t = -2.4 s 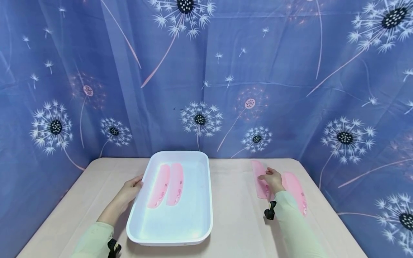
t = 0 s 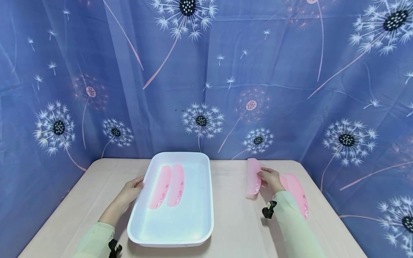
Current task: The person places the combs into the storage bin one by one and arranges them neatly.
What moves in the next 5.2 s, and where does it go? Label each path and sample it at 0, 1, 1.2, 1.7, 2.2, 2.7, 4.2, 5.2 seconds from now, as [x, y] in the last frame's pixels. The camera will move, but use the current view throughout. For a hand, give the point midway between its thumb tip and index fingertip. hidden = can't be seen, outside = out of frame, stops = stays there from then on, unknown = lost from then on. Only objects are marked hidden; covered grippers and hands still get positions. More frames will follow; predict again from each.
pink plastic comb: [254, 177] [234, 164] [229, 163] [218, 160] [204, 160] [194, 164] [190, 180] [190, 183]
right hand: [262, 172] [241, 161] [237, 158] [225, 156] [211, 155] [201, 159] [199, 172] [200, 176]

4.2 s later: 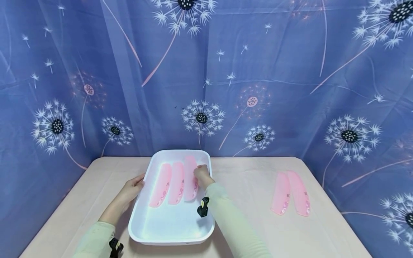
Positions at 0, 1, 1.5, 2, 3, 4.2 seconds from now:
right hand: [199, 170] [200, 174] [197, 174] [195, 171] [221, 150] [281, 165]

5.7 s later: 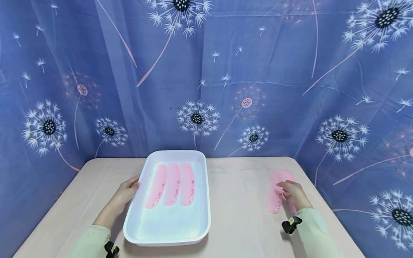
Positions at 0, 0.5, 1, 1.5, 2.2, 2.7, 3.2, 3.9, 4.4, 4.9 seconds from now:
pink plastic comb: [275, 193] [273, 193] [272, 192] [272, 192] [269, 189] [262, 184] [256, 179] [244, 174] [234, 172] [221, 170]

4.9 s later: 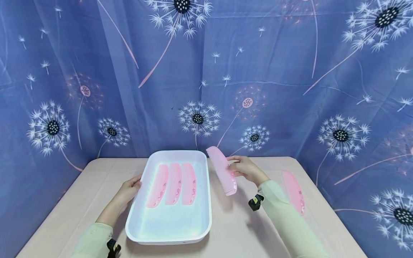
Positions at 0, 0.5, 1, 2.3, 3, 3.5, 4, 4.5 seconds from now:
pink plastic comb: [222, 170] [210, 168] [195, 169] [169, 207] [168, 222] [170, 227] stops
right hand: [229, 164] [216, 162] [197, 165] [171, 200] [170, 214] [172, 221] stops

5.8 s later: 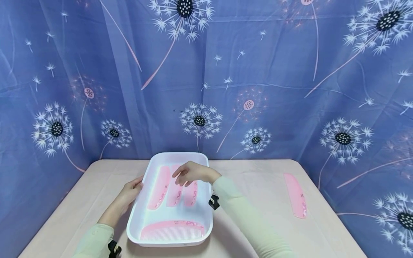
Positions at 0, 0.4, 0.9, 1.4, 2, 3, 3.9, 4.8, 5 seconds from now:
right hand: [178, 181] [194, 164] [218, 152] [244, 151] [274, 156] [300, 175] [300, 189] [296, 191] [297, 191]

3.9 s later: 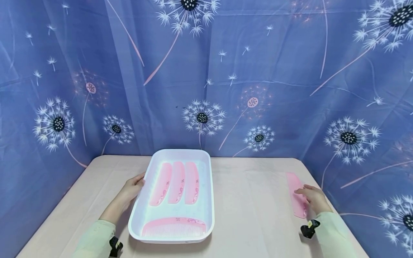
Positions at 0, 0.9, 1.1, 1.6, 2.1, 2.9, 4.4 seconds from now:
pink plastic comb: [297, 195] [296, 195] [296, 195] [293, 193] [285, 187] [272, 179] [243, 169]
right hand: [303, 189] [299, 190] [300, 191] [300, 189] [294, 183] [279, 174] [247, 162]

